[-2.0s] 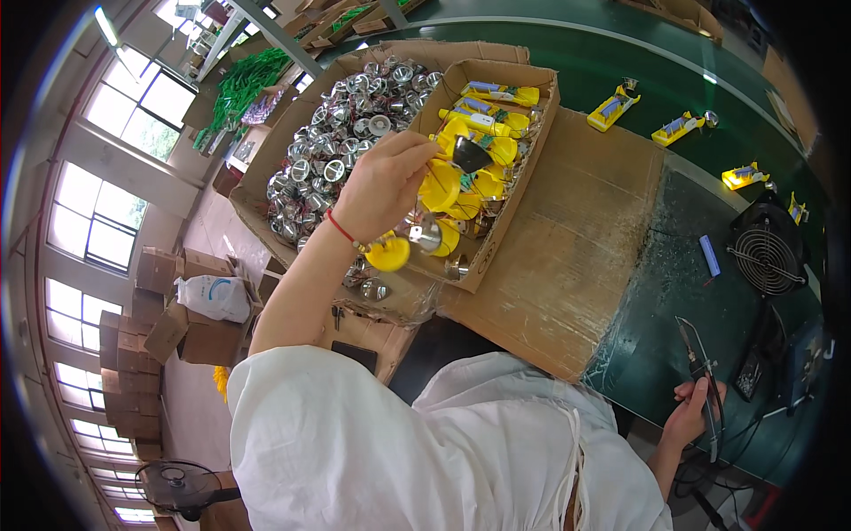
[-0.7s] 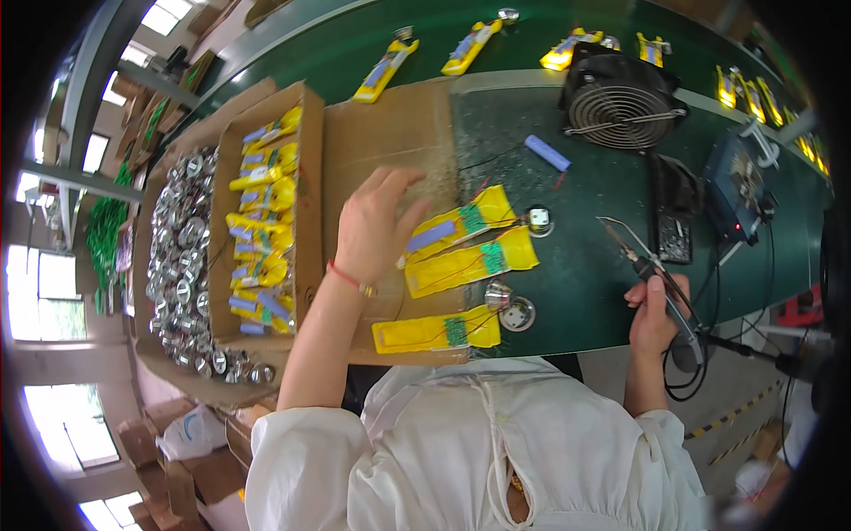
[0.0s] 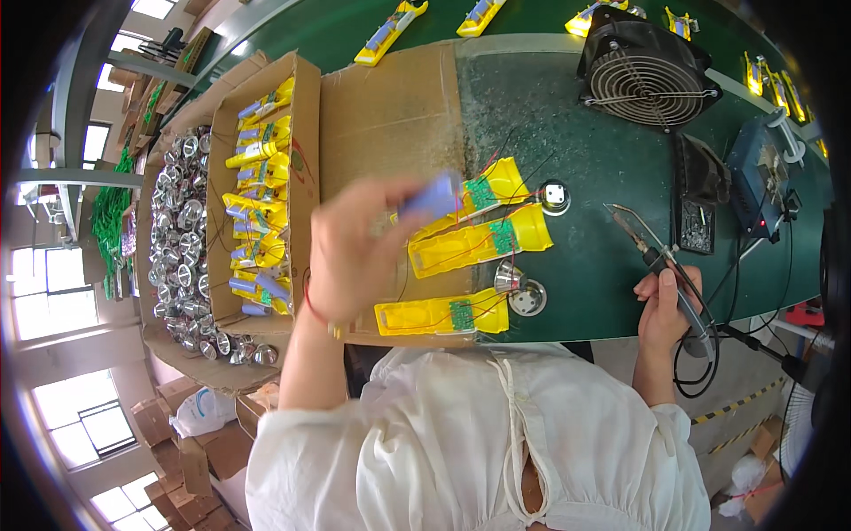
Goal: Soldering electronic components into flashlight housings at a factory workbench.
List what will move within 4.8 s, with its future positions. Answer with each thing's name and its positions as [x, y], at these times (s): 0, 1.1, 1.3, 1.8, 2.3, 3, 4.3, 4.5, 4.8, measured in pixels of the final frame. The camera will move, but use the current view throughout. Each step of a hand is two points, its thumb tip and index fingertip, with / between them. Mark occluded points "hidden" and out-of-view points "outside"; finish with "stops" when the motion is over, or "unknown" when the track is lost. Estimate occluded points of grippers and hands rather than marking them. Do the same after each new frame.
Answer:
soldering iron: [669, 275] [612, 273] [603, 267] [576, 267] [572, 268] [595, 275] [588, 278] [584, 271] [579, 269]
yellow flashlight housing with circuit board: [468, 198] [452, 204] [457, 201] [455, 215] [454, 215] [454, 219] [439, 228] [444, 222] [449, 220]
purple cylindrical battery: [431, 198] [433, 272] stops
left hand: [425, 207]/[424, 176] [462, 228]/[466, 222] [472, 227]/[474, 220] [462, 223]/[458, 220] [462, 223]/[459, 223] [461, 221]/[460, 220] [436, 222]/[436, 213] [459, 225]/[458, 221] [461, 233]/[460, 232]
right hand: [667, 265]/[668, 265] [601, 271]/[610, 261] [592, 266]/[601, 256] [560, 261]/[570, 252] [554, 261]/[564, 254] [582, 269]/[591, 261] [577, 273]/[586, 263] [572, 266]/[580, 257] [564, 262]/[574, 257]

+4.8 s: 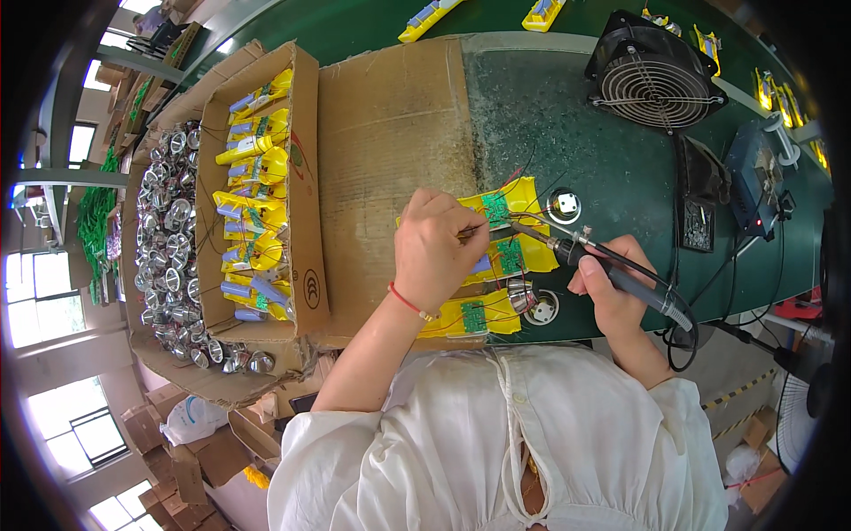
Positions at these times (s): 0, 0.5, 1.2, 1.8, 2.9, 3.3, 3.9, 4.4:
soldering iron: [596, 264] [594, 260] [627, 258] [634, 248] [615, 271] [580, 285] [579, 287] [585, 293]
yellow flashlight housing with circuit board: [476, 211] [476, 213] [474, 211] [371, 25] [390, 27] stops
yellow flashlight housing with circuit board: [493, 260] [493, 260] [493, 260] [493, 260] [478, 238] stops
yellow flashlight housing with circuit board: [457, 316] [457, 316] [457, 316] [457, 316] [457, 316] [450, 312] [434, 308] [459, 300]
left hand: [478, 227]/[477, 225] [479, 229]/[477, 230] [466, 226]/[469, 199] [378, 38]/[354, 19] [477, 267]/[486, 257] [502, 326]/[487, 295] [502, 312]/[520, 307] [455, 272]/[462, 256]
right hand: [582, 257]/[590, 253] [580, 252]/[588, 249] [615, 250]/[621, 244] [628, 243]/[633, 241] [610, 270]/[614, 260] [567, 288]/[578, 258] [566, 291]/[576, 259] [576, 302]/[585, 267]

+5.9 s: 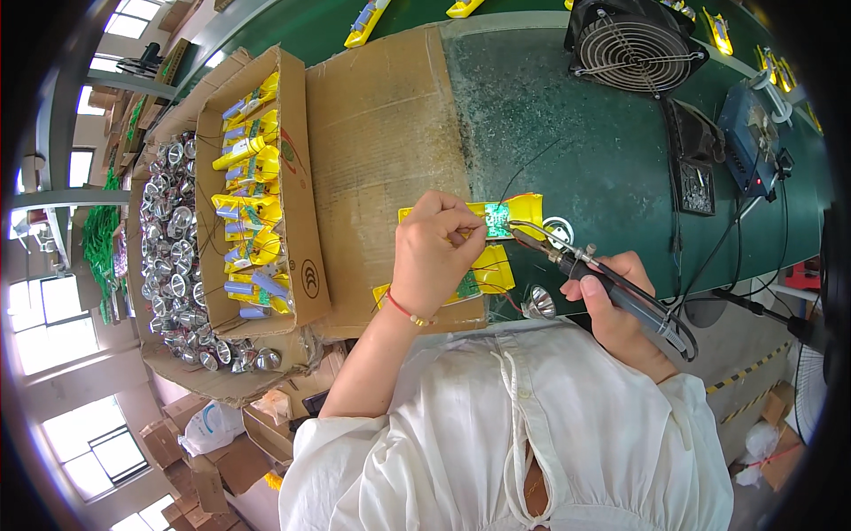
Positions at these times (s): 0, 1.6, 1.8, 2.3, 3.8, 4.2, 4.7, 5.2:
soldering iron: [594, 276] [599, 275] [606, 267] [610, 270] [598, 274] stops
right hand: [582, 278]/[592, 267] [591, 273]/[599, 263] [597, 263]/[603, 255] [597, 258]/[602, 252] [588, 271]/[598, 263] [584, 271]/[592, 264] [583, 268]/[591, 261] [589, 271]/[599, 263]

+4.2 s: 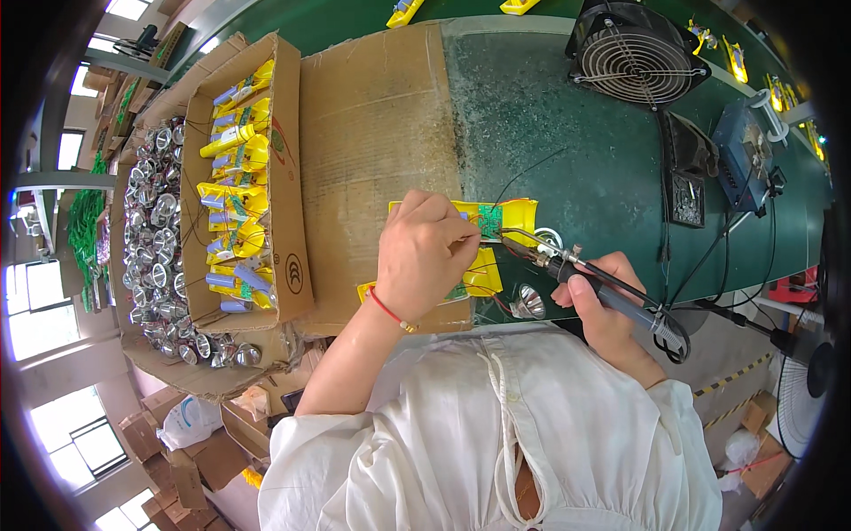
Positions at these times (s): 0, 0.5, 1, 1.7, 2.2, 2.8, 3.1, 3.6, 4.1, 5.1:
soldering iron: [585, 280] [585, 279] [591, 279] [622, 263] [703, 277] [636, 268] [650, 252] [650, 238] [652, 246] [645, 260]
yellow flashlight housing with circuit board: [468, 220] [468, 221] [469, 222] [471, 224] [388, 89] [334, 18] [361, 13] stops
purple cylindrical battery: [460, 216] hidden hidden [447, 221] [370, 104] [335, 24] [361, 11] stops
left hand: [468, 233]/[472, 228] [468, 233]/[469, 228] [470, 233]/[467, 233] [453, 233]/[459, 203] [372, 128]/[361, 93] [358, 32]/[324, 27] [248, 18]/[225, 4] [222, 307]/[219, 297] [224, 288]/[224, 279] [281, 267]/[279, 270]
right hand: [574, 276]/[582, 270] [572, 273]/[581, 267] [578, 276]/[588, 269] [620, 258]/[624, 253] [695, 272]/[705, 269] [625, 259]/[635, 254] [645, 242]/[645, 237] [645, 232]/[644, 227] [649, 240]/[644, 236] [638, 250]/[639, 248]

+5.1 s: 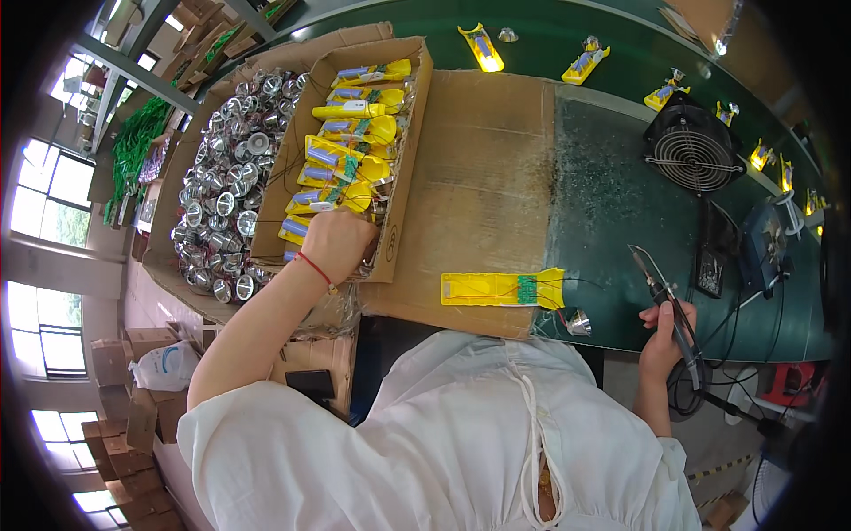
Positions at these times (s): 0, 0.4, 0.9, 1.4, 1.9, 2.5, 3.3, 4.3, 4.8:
soldering iron: [672, 311] [670, 313] [670, 308] [662, 313] [657, 321] [659, 324] [657, 329] [663, 330] [661, 305]
yellow flashlight housing with circuit board: [481, 48] [481, 48] [481, 48] [481, 48] [481, 48] [481, 48] [510, 55] [540, 63] [540, 63]
purple cylindrical battery: [483, 46] [483, 46] [483, 46] [483, 46] [483, 46] [483, 46] [510, 57] [518, 56] [525, 55]
small white LED board: hidden hidden [447, 162] [496, 155] [496, 87] [503, 71] hidden hidden hidden
left hand: [364, 237]/[360, 239] [354, 232]/[347, 234] [444, 168]/[445, 172] [490, 155]/[484, 150] [490, 88]/[486, 83] [500, 70]/[495, 64] [519, 76]/[498, 65] [487, 284]/[495, 243] [326, 236]/[336, 232]
right hand: [668, 301]/[668, 301] [669, 304]/[668, 302] [669, 302]/[668, 301] [659, 307]/[661, 304] [651, 315]/[655, 310] [654, 319]/[657, 317] [653, 328]/[659, 322] [659, 326]/[660, 320] [661, 308]/[660, 301]

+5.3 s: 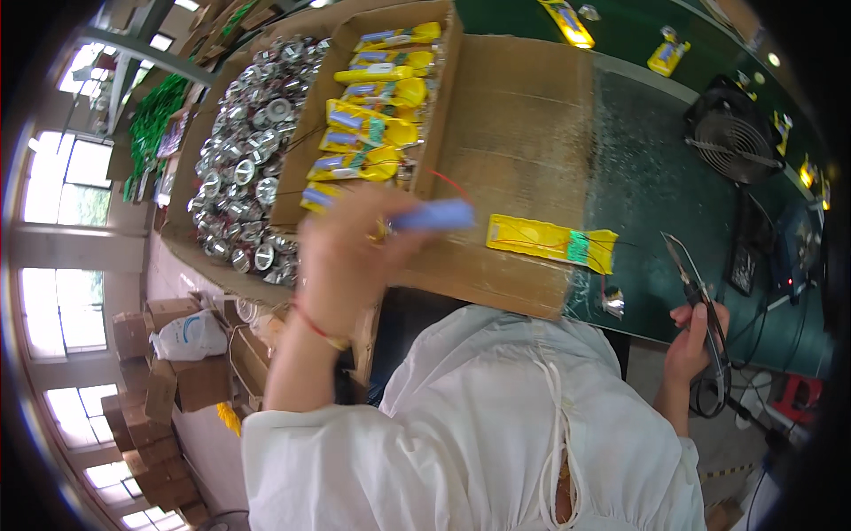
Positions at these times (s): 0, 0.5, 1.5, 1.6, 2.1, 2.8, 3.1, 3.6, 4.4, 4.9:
soldering iron: [702, 305] [704, 312] [706, 319] [707, 318] [644, 347] [640, 326] [643, 321] [649, 315] [640, 338] [629, 343]
purple cylindrical battery: [432, 216] [533, 238] [541, 247] stops
left hand: [412, 233]/[410, 212] [507, 240]/[524, 222] [526, 247]/[538, 231] [527, 248]/[541, 229] [532, 297]/[545, 287] [565, 260]/[567, 252] [561, 254]/[558, 252] [559, 248]/[558, 245] [514, 279]/[510, 278] [539, 255]/[548, 246]
right hand: [703, 304]/[702, 296] [703, 308]/[703, 305] [708, 316]/[709, 308] [708, 316]/[709, 309] [631, 348]/[650, 337] [627, 327]/[640, 311] [632, 315]/[637, 308] [640, 308]/[645, 304] [623, 330]/[635, 311] [616, 340]/[631, 325]

